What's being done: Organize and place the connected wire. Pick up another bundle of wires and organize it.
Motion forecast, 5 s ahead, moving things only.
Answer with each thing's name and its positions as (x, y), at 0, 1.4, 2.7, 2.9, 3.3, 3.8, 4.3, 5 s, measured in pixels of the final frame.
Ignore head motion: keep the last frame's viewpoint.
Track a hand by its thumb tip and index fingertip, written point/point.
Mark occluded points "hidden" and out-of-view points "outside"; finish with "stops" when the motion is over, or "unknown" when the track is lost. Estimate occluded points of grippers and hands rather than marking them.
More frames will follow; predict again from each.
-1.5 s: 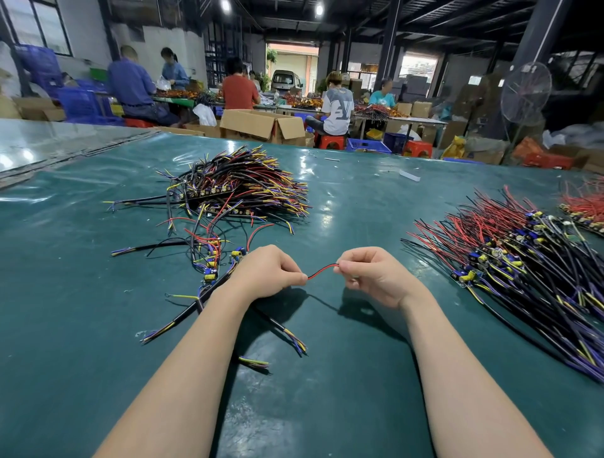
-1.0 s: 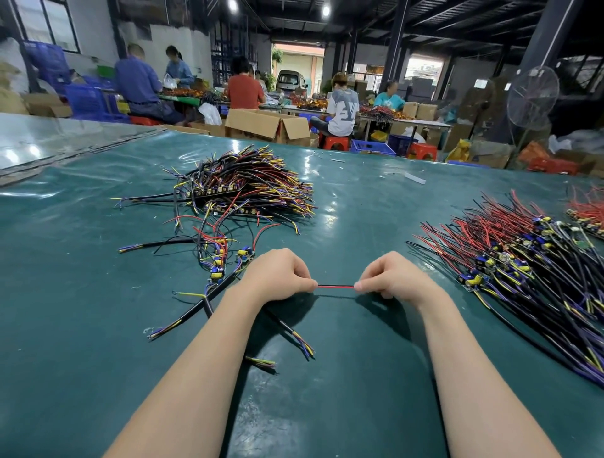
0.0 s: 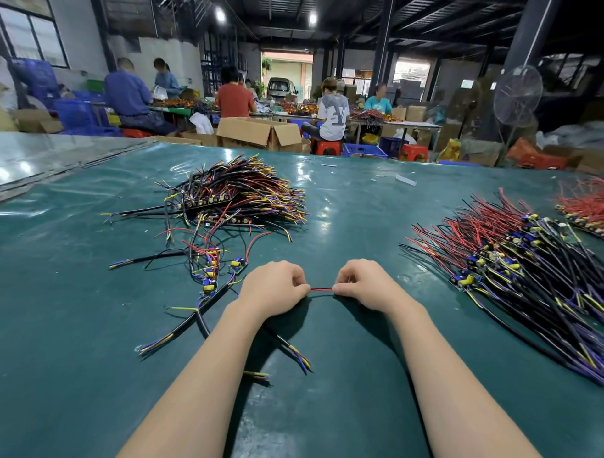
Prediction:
wired circuit module with red and black leads and black cable: (281, 291) (289, 289) (293, 282) (294, 282) (286, 290) (290, 288) (289, 289) (278, 299)
left hand: (308, 280)/(303, 286) (312, 290)/(310, 287) (298, 283)/(306, 280) (307, 289)/(305, 281) (288, 294)/(293, 290) (303, 287)/(302, 290) (294, 288)/(300, 291) (312, 292)/(293, 309)
right hand: (330, 287)/(335, 292) (310, 290)/(316, 300) (304, 282)/(304, 286) (303, 284)/(303, 294) (313, 286)/(309, 294) (306, 287)/(306, 297) (313, 288)/(316, 297) (315, 300)/(317, 307)

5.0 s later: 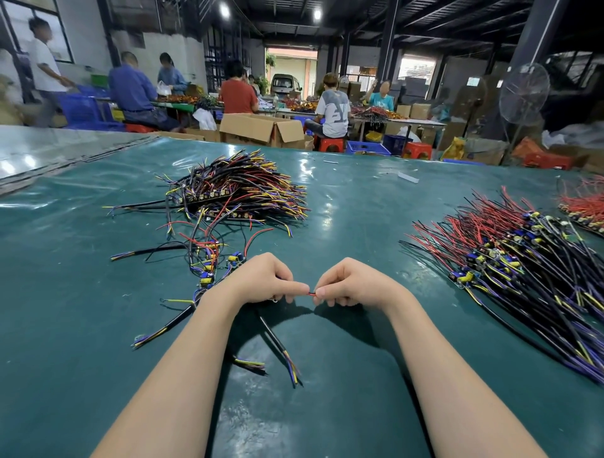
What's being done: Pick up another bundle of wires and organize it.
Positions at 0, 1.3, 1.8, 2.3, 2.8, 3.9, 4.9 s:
wired circuit module with red and black leads and black cable: (277, 293) (301, 285) (297, 296) (299, 304) (302, 299) (297, 249) (306, 253)
left hand: (311, 286)/(291, 303) (314, 266)/(321, 275) (315, 287)/(319, 287) (318, 298)/(325, 295) (323, 289)/(324, 285) (283, 226)/(297, 238) (321, 259)/(304, 253)
right hand: (313, 294)/(315, 301) (314, 261)/(312, 260) (349, 250)/(350, 257) (361, 246)/(362, 251) (370, 240)/(359, 248) (299, 265)/(300, 278) (306, 281)/(303, 277)

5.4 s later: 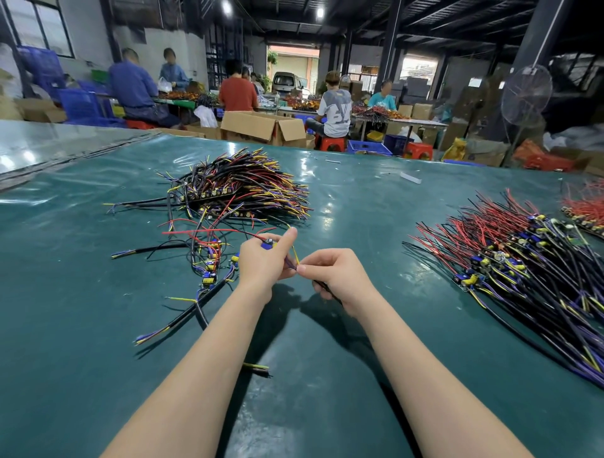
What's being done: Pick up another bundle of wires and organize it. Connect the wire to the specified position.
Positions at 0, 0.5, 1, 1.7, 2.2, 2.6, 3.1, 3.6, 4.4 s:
wired circuit module with red and black leads and black cable: (281, 249) (289, 261) (291, 252) (295, 260) (304, 251) (303, 264) (306, 260) (299, 274) (284, 255)
left hand: (293, 226)/(289, 247) (305, 256)/(290, 250) (296, 249)/(292, 239) (306, 251)/(303, 248) (303, 253)/(306, 245) (304, 257)/(302, 247) (311, 252)/(298, 240) (306, 274)/(310, 269) (292, 250)/(279, 242)
right hand: (296, 270)/(299, 272) (301, 282)/(300, 284) (309, 254)/(314, 261) (312, 255)/(316, 260) (322, 260)/(311, 257) (309, 263)/(312, 270) (310, 259)/(324, 272) (310, 273)/(319, 280) (320, 270)/(327, 282)

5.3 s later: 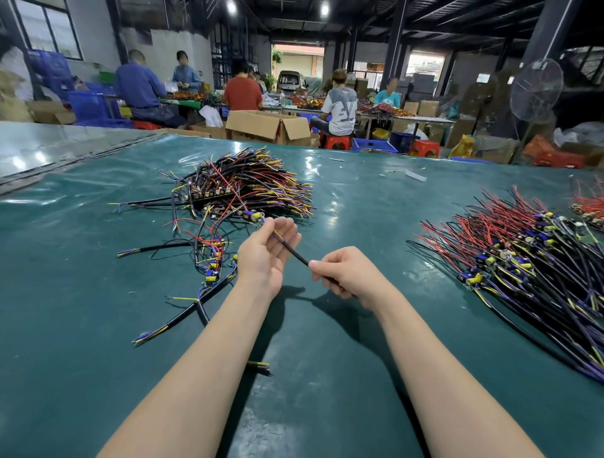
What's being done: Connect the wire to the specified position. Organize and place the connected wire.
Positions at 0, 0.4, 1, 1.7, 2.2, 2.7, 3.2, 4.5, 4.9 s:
wired circuit module with red and black leads and black cable: (270, 229) (235, 222) (213, 217) (209, 219) (209, 222) (215, 220) (309, 257) (321, 266) (319, 274)
left hand: (271, 218)/(286, 222) (233, 206)/(248, 207) (209, 199)/(221, 197) (204, 203)/(214, 200) (209, 212)/(218, 210) (217, 208)/(228, 209) (312, 265)/(317, 282) (330, 269)/(327, 273) (323, 286)/(317, 278)
right hand: (308, 263)/(315, 281) (306, 263)/(306, 275) (296, 268)/(298, 281) (295, 278)/(306, 282) (272, 295)/(277, 305) (257, 295)/(285, 312) (317, 250)/(314, 259) (347, 243)/(358, 244) (381, 237)/(387, 243)

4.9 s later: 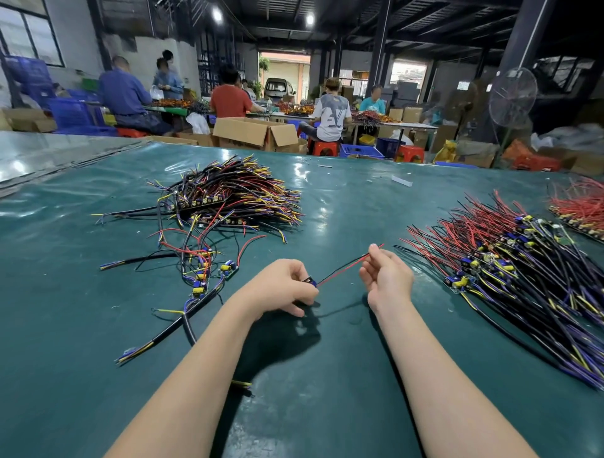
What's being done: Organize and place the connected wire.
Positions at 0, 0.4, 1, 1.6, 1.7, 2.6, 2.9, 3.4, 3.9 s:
wired circuit module with red and black leads and black cable: (308, 283) (303, 306) (296, 289) (294, 284) (280, 265) (261, 256) (271, 266) (291, 265) (412, 234)
left hand: (312, 296)/(306, 288) (323, 295)/(322, 307) (314, 274)/(319, 281) (314, 269)/(317, 271) (289, 244)/(291, 244) (260, 238)/(262, 240) (264, 243)/(265, 244) (280, 246)/(281, 248) (266, 232)/(269, 234)
right hand: (368, 245)/(375, 250) (369, 247)/(375, 252) (306, 265)/(305, 268) (402, 240)/(388, 246) (362, 232)/(363, 245) (282, 276)/(278, 276) (295, 284)/(287, 287) (284, 264)/(288, 261) (403, 229)/(411, 231)

